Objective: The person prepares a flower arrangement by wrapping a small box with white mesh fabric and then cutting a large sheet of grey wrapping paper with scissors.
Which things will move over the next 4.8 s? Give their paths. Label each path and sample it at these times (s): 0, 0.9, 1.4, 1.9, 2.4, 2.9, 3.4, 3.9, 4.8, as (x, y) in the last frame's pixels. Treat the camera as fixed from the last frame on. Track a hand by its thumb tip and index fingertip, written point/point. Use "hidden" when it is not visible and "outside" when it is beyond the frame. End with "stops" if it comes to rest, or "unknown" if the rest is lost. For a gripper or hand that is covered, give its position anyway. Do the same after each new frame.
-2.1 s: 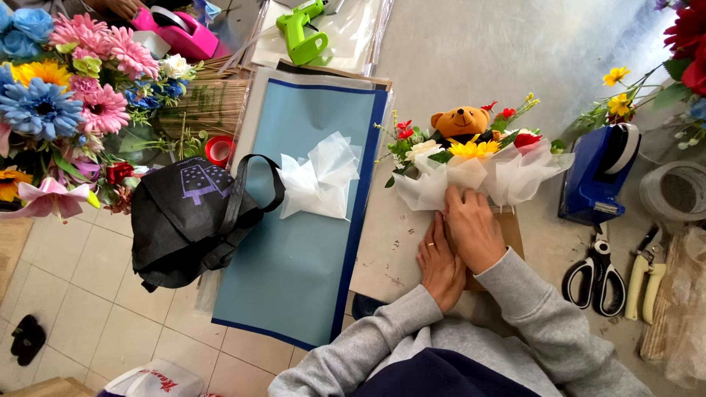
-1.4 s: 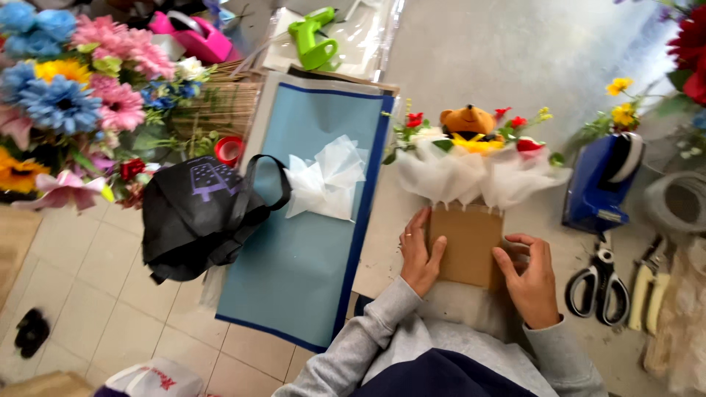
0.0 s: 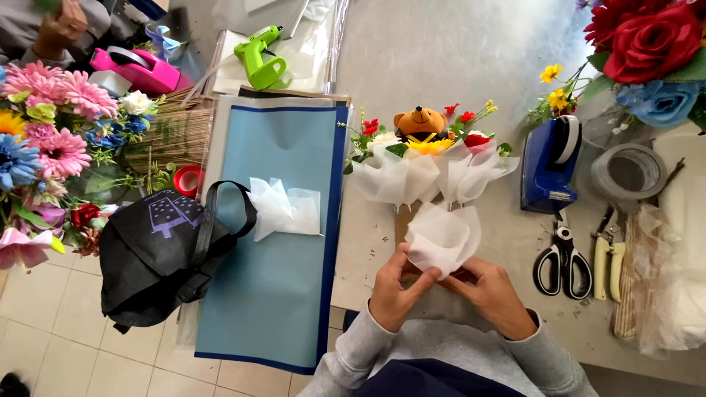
folded white mesh piece: (443, 237) (445, 228) (442, 174) (442, 173) (449, 179) (446, 183) (448, 175) (453, 187) (451, 167)
left hand: (436, 271)/(425, 254) (452, 243)/(423, 204) (435, 231)/(440, 212) (440, 227)/(441, 210) (438, 223)/(441, 206) (442, 212)/(425, 217) (442, 191)/(423, 207) (438, 215)/(432, 207) (437, 206)/(444, 188)
right hand: (441, 277)/(446, 272) (448, 241)/(456, 245) (438, 187)/(463, 195) (436, 173)/(461, 165) (573, 161)/(589, 155) (555, 187)/(559, 187) (556, 206)/(560, 212) (524, 226)/(520, 218) (459, 188)/(455, 178)

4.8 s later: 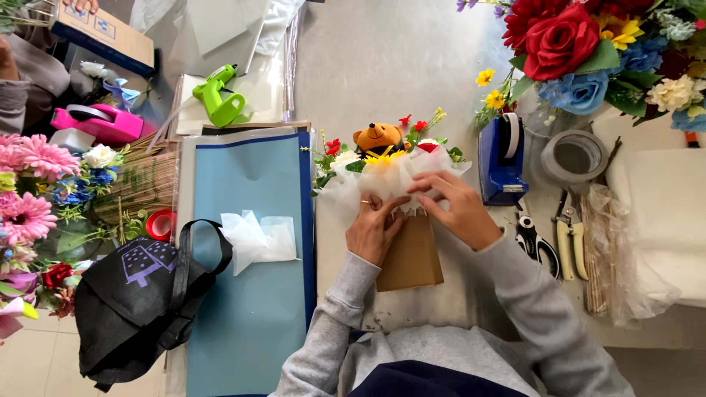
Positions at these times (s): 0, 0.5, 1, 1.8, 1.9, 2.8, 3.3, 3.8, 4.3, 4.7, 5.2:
folded white mesh piece: (404, 179) (401, 180) (400, 178) (415, 178) (415, 177) (414, 195) stops
folded white mesh piece: (243, 239) (243, 239) (243, 239) (243, 239) (243, 239) (243, 239) (240, 236) (331, 232) (418, 260) (380, 251) (381, 233)
left hand: (402, 216)/(405, 198) (403, 219)/(407, 198) (402, 220)/(404, 199) (409, 233)/(401, 211) (409, 234)/(401, 212) (347, 245)/(349, 263) (259, 240)/(226, 250) (344, 266)/(326, 253) (410, 291)/(390, 256) (382, 257)/(382, 253) (391, 257)/(388, 251)
right hand: (416, 196)/(411, 187) (416, 218)/(413, 195) (409, 212)/(409, 196) (408, 207)/(420, 194) (410, 211)/(421, 200) (410, 220)/(407, 212) (415, 182)/(409, 184) (406, 281)/(398, 260) (407, 275)/(405, 251) (398, 285)/(409, 265) (391, 267)/(400, 251)

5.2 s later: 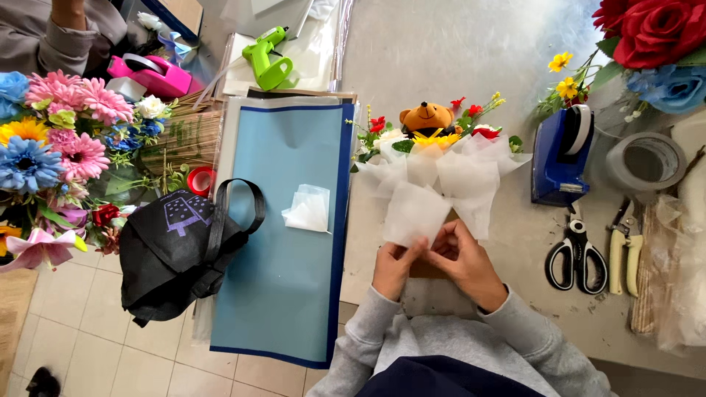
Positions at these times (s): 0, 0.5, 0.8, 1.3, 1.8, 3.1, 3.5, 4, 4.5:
folded white mesh piece: (416, 215) (425, 200) (428, 174) (416, 172) (406, 171) (433, 175) (433, 173) stops
left hand: (423, 242)/(420, 236) (406, 205)/(393, 185) (416, 221)/(418, 216) (419, 217)/(424, 204) (419, 212)/(422, 201) (415, 209)/(424, 205) (414, 204)/(422, 203) stops
right hand: (423, 251)/(433, 236) (432, 206)/(441, 200) (426, 183)/(447, 182) (425, 183)/(443, 170) (413, 165)/(420, 148) (567, 183)/(570, 180) (564, 201)/(570, 203) (508, 240)/(496, 231) (427, 207)/(430, 189)

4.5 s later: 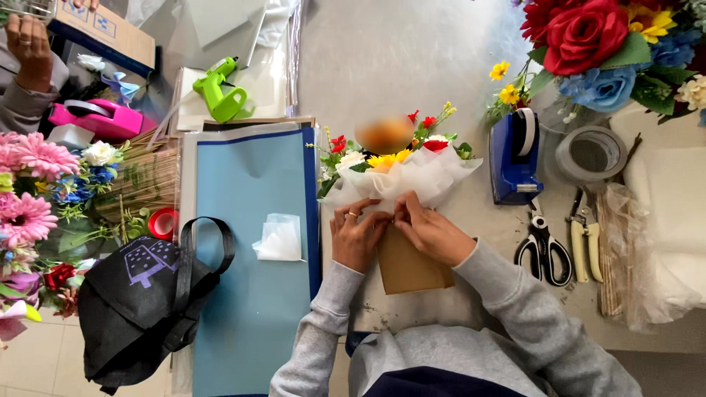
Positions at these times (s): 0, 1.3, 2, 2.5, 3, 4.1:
folded white mesh piece: (394, 187) (385, 183) (388, 189) (379, 191) stops
left hand: (384, 220)/(387, 219) (382, 216)/(387, 209) (389, 235)/(385, 225) (390, 233)/(386, 224) (390, 234)/(387, 223) (299, 256)/(295, 272)
right hand: (397, 225)/(397, 206) (392, 216)/(392, 197) (391, 213)/(396, 198) (405, 227)/(404, 213) (417, 235)/(400, 215) (433, 260)/(425, 249)

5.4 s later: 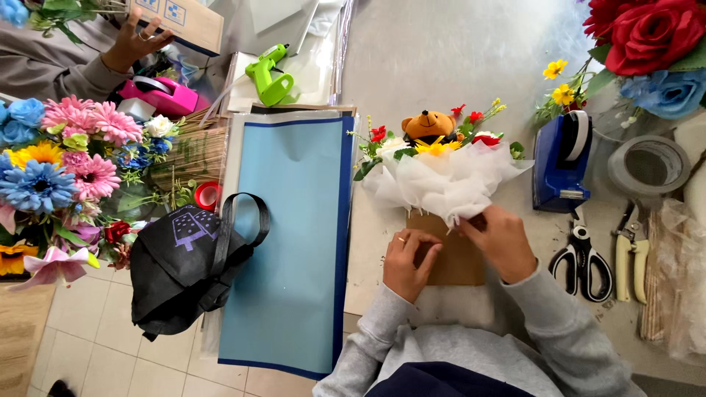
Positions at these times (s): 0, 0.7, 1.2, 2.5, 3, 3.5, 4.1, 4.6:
folded white mesh piece: (456, 194) (432, 178) (429, 176) (435, 182) (422, 202) (423, 210) (440, 177) (443, 174)
left hand: (441, 244)/(436, 241) (447, 242)/(452, 219) (456, 233)/(452, 218) (449, 235)/(447, 211) (436, 234)/(407, 218) (414, 202)/(408, 174) (440, 193)/(449, 184) (438, 191)/(442, 175)
right hand: (457, 219)/(476, 218) (436, 181)/(456, 165) (432, 163)/(442, 155) (453, 208)/(451, 198) (444, 220)/(449, 214) (436, 233)/(444, 222) (439, 204)/(445, 198) (445, 209)/(451, 204)

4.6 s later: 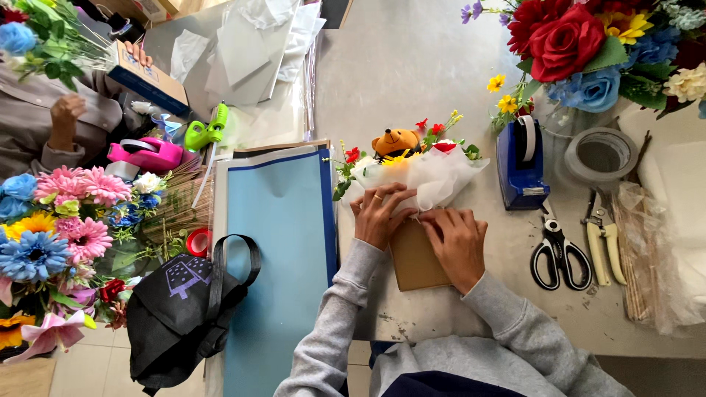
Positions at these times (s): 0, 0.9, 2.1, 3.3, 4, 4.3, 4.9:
folded white mesh piece: (414, 192) (419, 186) (429, 196) (433, 194) (432, 195) (428, 186) (426, 182)
right hand: (422, 224)/(426, 218) (413, 271)/(446, 227) (450, 238)/(454, 231) (530, 205)/(538, 205) (468, 252)/(461, 246) (430, 228)/(430, 214) (419, 218)/(422, 208)

